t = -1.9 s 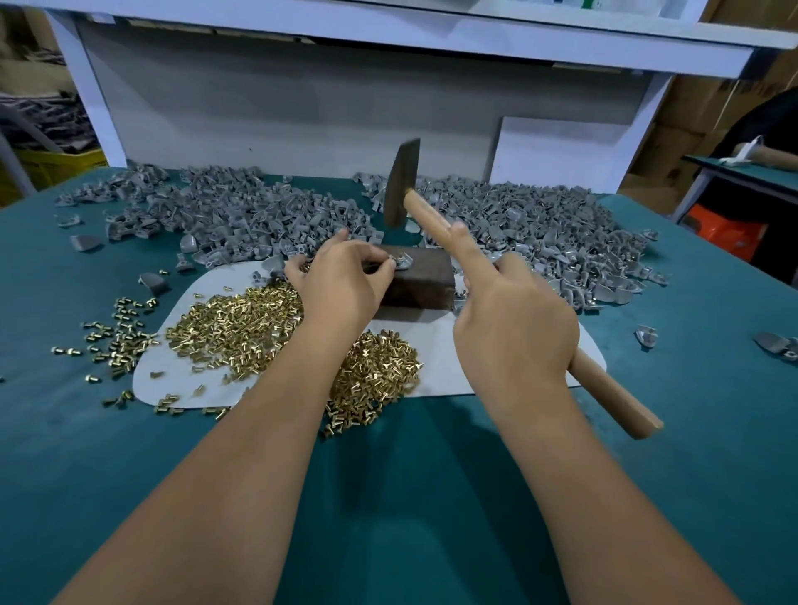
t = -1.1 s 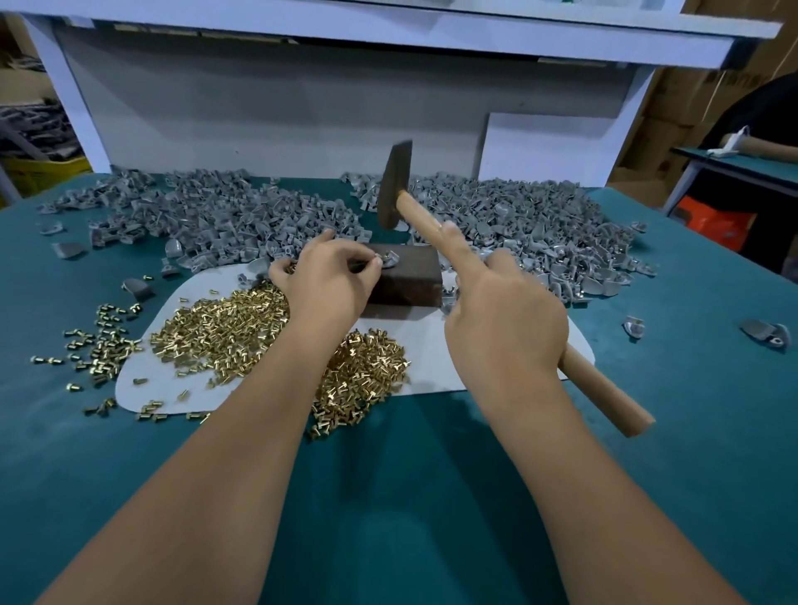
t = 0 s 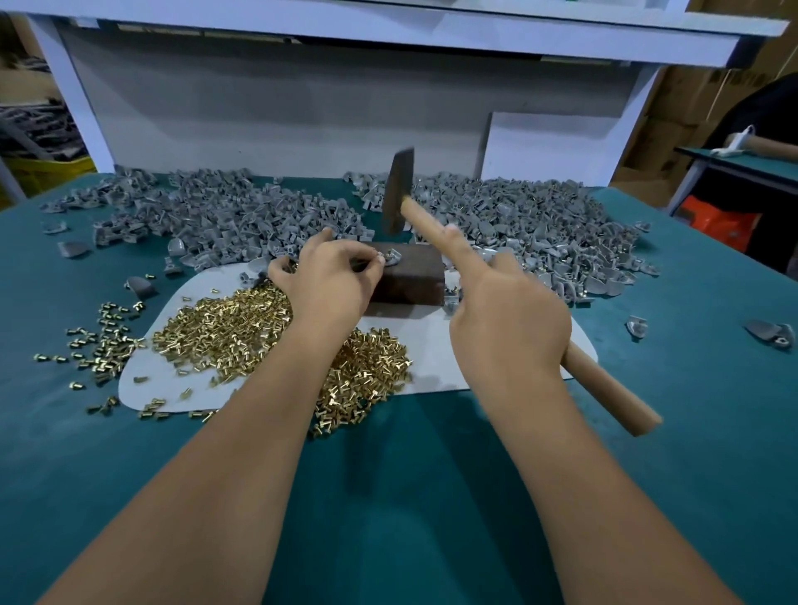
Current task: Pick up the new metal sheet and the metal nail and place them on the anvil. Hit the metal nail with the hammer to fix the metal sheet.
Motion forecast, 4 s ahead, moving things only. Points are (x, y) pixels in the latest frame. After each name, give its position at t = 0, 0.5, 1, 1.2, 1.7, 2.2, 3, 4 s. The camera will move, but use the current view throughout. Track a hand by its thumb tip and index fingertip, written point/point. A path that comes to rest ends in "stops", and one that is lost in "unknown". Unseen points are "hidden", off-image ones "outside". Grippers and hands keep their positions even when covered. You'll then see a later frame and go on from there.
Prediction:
wooden-handled hammer: (444, 242) (463, 215) (476, 234) (511, 252) (506, 290) (532, 325) (532, 325) (511, 260)
right hand: (478, 286)/(458, 212) (488, 277)/(479, 197) (502, 282)/(494, 215) (525, 285)/(531, 237) (527, 306)/(521, 299) (384, 247)/(381, 251) (396, 251)/(390, 258) (526, 278)/(541, 268)

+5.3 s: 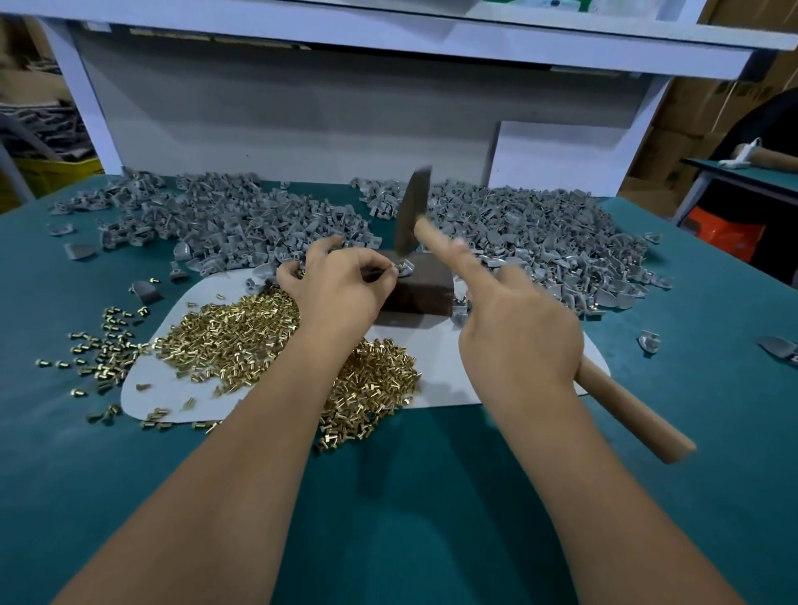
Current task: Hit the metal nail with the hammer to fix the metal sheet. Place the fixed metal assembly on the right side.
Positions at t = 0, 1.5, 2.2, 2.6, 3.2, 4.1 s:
wooden-handled hammer: (456, 259) (478, 256) (509, 294) (544, 341) stops
right hand: (481, 302)/(464, 227) (493, 296)/(489, 225) (528, 315)/(521, 296) (413, 251)/(407, 255) (404, 257)/(404, 253) (401, 262)/(400, 251)

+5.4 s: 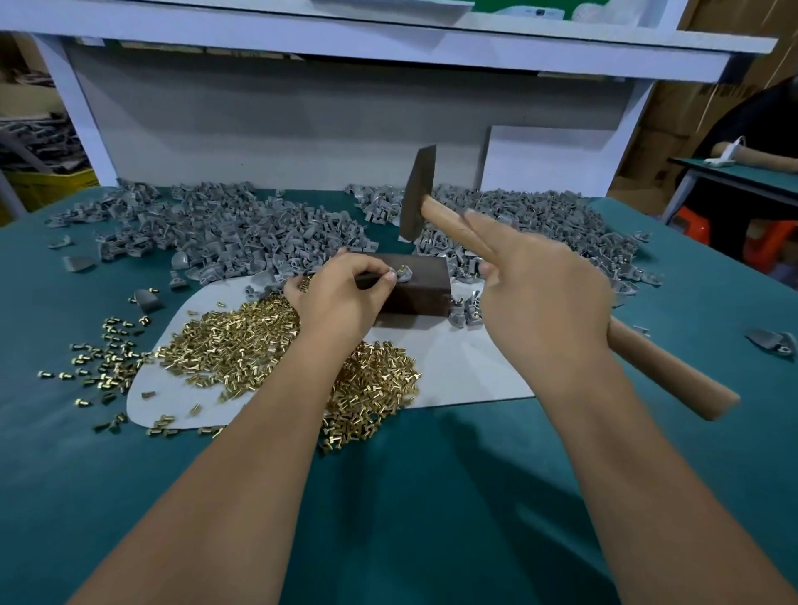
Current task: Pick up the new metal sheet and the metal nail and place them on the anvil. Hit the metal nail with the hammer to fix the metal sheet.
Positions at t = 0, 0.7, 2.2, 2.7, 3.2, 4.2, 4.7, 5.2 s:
wooden-handled hammer: (471, 240) (454, 262) (493, 239) (525, 295) (549, 339) stops
small grey metal sheet piece: (403, 273) (400, 275) (402, 272) (398, 271) (402, 275) (391, 261) (385, 255) (323, 236)
left hand: (391, 271)/(390, 284) (390, 267)/(390, 279) (389, 266)/(394, 275) (385, 264)/(393, 274) (389, 267)/(395, 276) (396, 271)/(397, 279) (375, 250)/(379, 255) (318, 231)/(319, 232)
right hand: (493, 259)/(469, 194) (483, 282)/(454, 218) (506, 262)/(500, 209) (549, 314)/(539, 304) (480, 284)/(481, 270) (408, 247)/(419, 263) (401, 262)/(416, 277) (287, 358)/(297, 327)

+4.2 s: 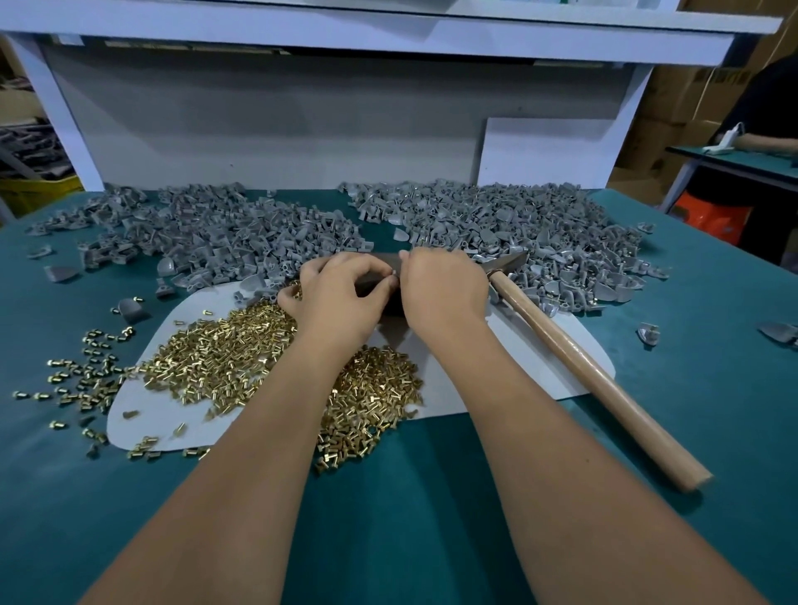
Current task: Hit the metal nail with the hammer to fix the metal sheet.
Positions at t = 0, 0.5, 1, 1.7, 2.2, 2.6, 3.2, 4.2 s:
small grey metal sheet piece: (386, 263) (380, 256) (314, 238) (339, 250) (363, 263) (383, 273) (388, 280) (383, 282)
left hand: (392, 273)/(394, 282) (369, 252)/(373, 256) (309, 233)/(309, 234) (325, 249)/(332, 252) (333, 252)/(337, 258) (372, 268)/(374, 269) (377, 276)/(381, 275) (382, 282)/(383, 279)
right hand: (404, 247)/(417, 263) (397, 263)/(414, 278) (280, 368)/(289, 335) (355, 273)/(363, 285) (440, 250)/(434, 272) (426, 256)/(413, 252) (413, 252)/(407, 254) (387, 270)/(386, 276)

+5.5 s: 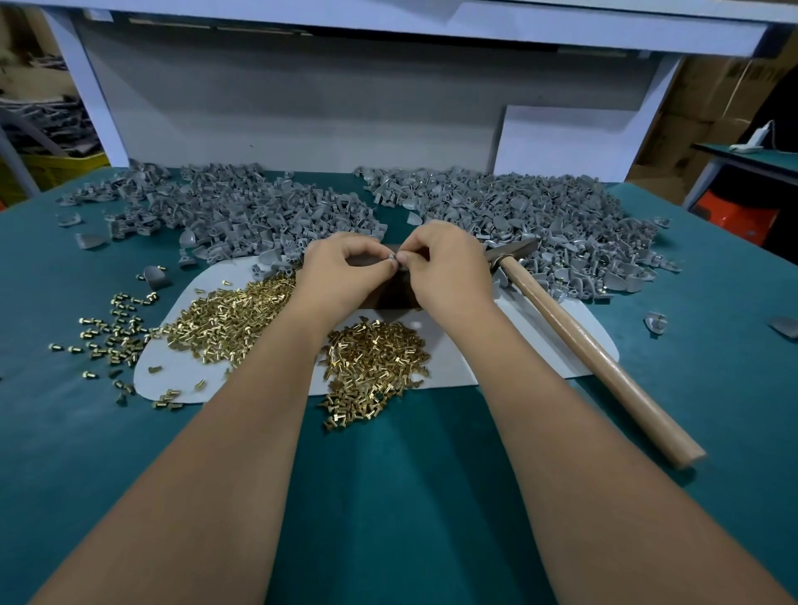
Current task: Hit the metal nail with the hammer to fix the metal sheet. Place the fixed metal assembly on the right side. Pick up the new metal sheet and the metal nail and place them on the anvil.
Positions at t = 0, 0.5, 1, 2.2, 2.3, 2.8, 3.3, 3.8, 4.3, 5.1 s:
wooden-handled hammer: (561, 322) (561, 322) (561, 322) (534, 288) (533, 285) (475, 239) (458, 241) (457, 235) (452, 244) (460, 236)
right hand: (398, 247)/(394, 257) (411, 234)/(401, 247) (402, 251)/(400, 257) (547, 307)/(558, 302) (548, 308)/(558, 298) (491, 263)/(477, 201) (482, 300)/(460, 222) stops

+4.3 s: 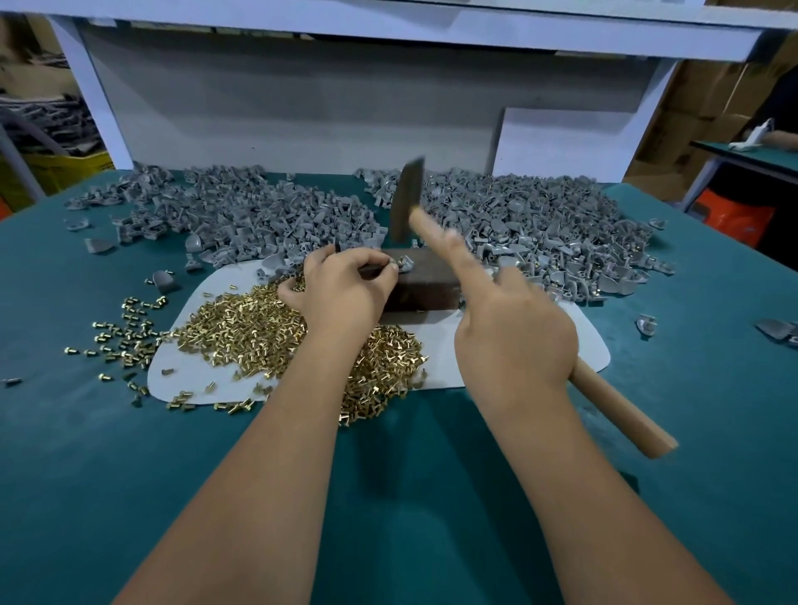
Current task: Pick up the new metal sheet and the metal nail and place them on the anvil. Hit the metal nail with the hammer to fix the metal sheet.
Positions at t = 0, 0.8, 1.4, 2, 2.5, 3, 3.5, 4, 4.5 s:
wooden-handled hammer: (450, 253) (458, 245) (513, 264) (519, 294) (543, 329) (543, 329) (543, 329) (522, 292) (477, 245)
right hand: (482, 306)/(458, 230) (481, 310)/(462, 231) (527, 296)/(529, 240) (527, 313)/(533, 297) (397, 248)/(401, 257) (403, 249)/(405, 253) (406, 243)/(405, 266) (529, 308)/(539, 303) (492, 261)/(477, 205)

